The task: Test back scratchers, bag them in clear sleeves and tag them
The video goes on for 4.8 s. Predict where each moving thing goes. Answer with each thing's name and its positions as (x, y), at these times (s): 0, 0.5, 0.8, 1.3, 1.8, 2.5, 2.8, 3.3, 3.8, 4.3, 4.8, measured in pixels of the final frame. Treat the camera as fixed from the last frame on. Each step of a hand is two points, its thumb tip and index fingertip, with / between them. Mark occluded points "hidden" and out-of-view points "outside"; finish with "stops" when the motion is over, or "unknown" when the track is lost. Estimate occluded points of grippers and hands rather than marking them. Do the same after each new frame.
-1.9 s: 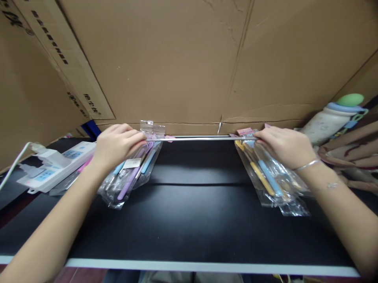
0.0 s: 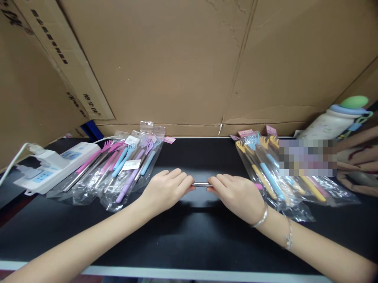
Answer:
pink telescopic back scratcher: (213, 185) (208, 157) (210, 133) (209, 132) (212, 161) (211, 158) (212, 133) (211, 132) (210, 153) (219, 179) (214, 178)
left hand: (194, 183)/(185, 184) (167, 157)/(159, 158) (125, 133)/(118, 135) (123, 131)/(120, 131) (171, 161)/(165, 160) (170, 159)/(163, 159) (127, 133)/(121, 136) (121, 132)/(120, 130) (159, 154)/(154, 153) (191, 179)/(183, 179) (191, 177)/(184, 175)
right hand: (209, 183)/(216, 186) (233, 160)/(242, 159) (279, 137)/(285, 131) (280, 134)/(284, 130) (237, 162)/(242, 160) (236, 160)/(243, 158) (280, 136)/(287, 130) (282, 134)/(289, 130) (247, 154)/(250, 150) (215, 179)/(219, 177) (213, 178)/(217, 175)

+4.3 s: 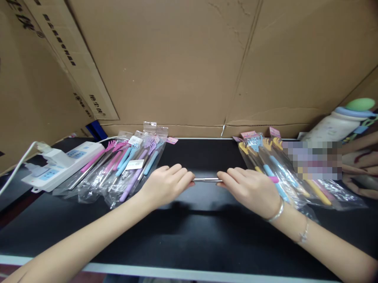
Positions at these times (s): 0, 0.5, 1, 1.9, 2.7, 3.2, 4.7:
pink telescopic back scratcher: (222, 180) (217, 179) (214, 140) (214, 137) (218, 182) (215, 182) (216, 132)
left hand: (195, 180)/(186, 180) (195, 177)/(187, 176) (136, 139)/(129, 138) (134, 138)/(132, 136) (195, 181)/(187, 180) (196, 181)/(191, 179) (119, 126)/(121, 125)
right hand: (218, 180)/(222, 178) (216, 179)/(220, 176) (279, 144)/(284, 137) (277, 140)/(281, 134) (215, 183)/(220, 181) (213, 183)/(216, 180) (297, 136)/(298, 131)

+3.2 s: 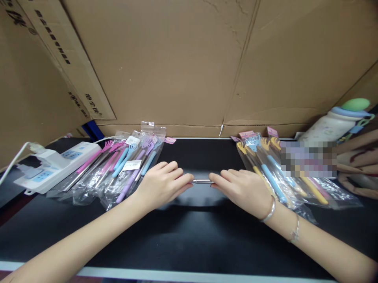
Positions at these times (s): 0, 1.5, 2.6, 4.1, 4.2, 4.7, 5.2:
pink telescopic back scratcher: (213, 182) (213, 131) (216, 173) (209, 135) (209, 134) (210, 132) (209, 150)
left hand: (194, 181)/(189, 179) (115, 126)/(116, 125) (182, 171)/(176, 170) (114, 128)/(109, 131) (112, 127)/(107, 130) (124, 132)/(122, 130) (155, 150)/(153, 148)
right hand: (211, 183)/(214, 180) (294, 135)/(296, 130) (226, 170)/(229, 169) (282, 139)/(292, 134) (284, 137)/(294, 134) (285, 135)/(293, 132) (253, 152)/(264, 153)

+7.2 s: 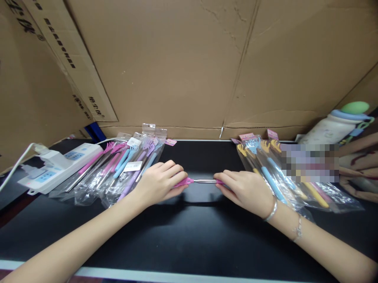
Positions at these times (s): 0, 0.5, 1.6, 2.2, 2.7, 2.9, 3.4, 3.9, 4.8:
pink telescopic back scratcher: (214, 182) (215, 175) (209, 133) (214, 163) (216, 185) (215, 184) (212, 177) (211, 180) (211, 138)
left hand: (187, 181)/(183, 177) (181, 172)/(177, 172) (107, 127)/(109, 126) (168, 159)/(170, 157) (196, 184)/(192, 183) (194, 183)/(192, 180) (188, 176)/(185, 172) (188, 177)/(185, 175) (121, 132)/(120, 136)
right hand: (218, 182)/(216, 179) (229, 175)/(231, 174) (296, 135)/(297, 131) (239, 163)/(241, 160) (212, 186)/(217, 186) (213, 184)/(217, 183) (217, 178)/(216, 175) (214, 183)/(213, 182) (282, 138)/(284, 136)

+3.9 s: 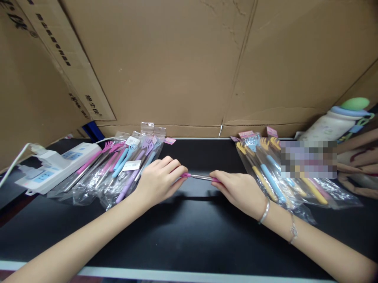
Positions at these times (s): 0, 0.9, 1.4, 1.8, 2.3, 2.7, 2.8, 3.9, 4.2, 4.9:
pink telescopic back scratcher: (210, 178) (210, 135) (209, 134) (209, 135) (211, 163) (214, 178) (211, 187) (213, 174) (213, 176) (209, 176)
left hand: (187, 175)/(184, 173) (118, 131)/(117, 135) (122, 132)/(122, 132) (130, 136)/(132, 134) (170, 161)/(167, 160) (188, 178)/(184, 176) (194, 184)/(188, 183) (183, 174)/(183, 165) (183, 175)/(183, 169) (178, 170)/(180, 162)
right hand: (213, 181)/(212, 180) (281, 135)/(283, 133) (277, 136)/(283, 132) (273, 138)/(273, 134) (233, 165)/(234, 161) (216, 181)/(219, 177) (208, 187)/(214, 185) (218, 175)/(217, 172) (214, 178)/(215, 175) (215, 180)/(218, 178)

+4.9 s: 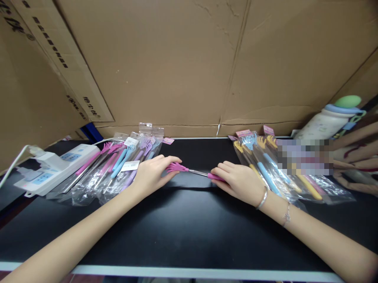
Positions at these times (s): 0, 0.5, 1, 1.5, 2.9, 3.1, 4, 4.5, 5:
pink telescopic back scratcher: (207, 175) (212, 170) (215, 174) (211, 180) (204, 180) stops
left hand: (176, 169)/(178, 161) (172, 164)/(175, 154) (177, 177)/(183, 174) (177, 178)/(184, 173) (176, 178)/(184, 173) (178, 178)/(186, 174) (184, 187)/(190, 175) stops
right hand: (212, 178)/(215, 177) (215, 174)/(210, 167) (219, 177)/(216, 174) (210, 183)/(206, 177) (205, 185)/(199, 174) (204, 186)/(199, 174) (211, 176)/(206, 168) unknown

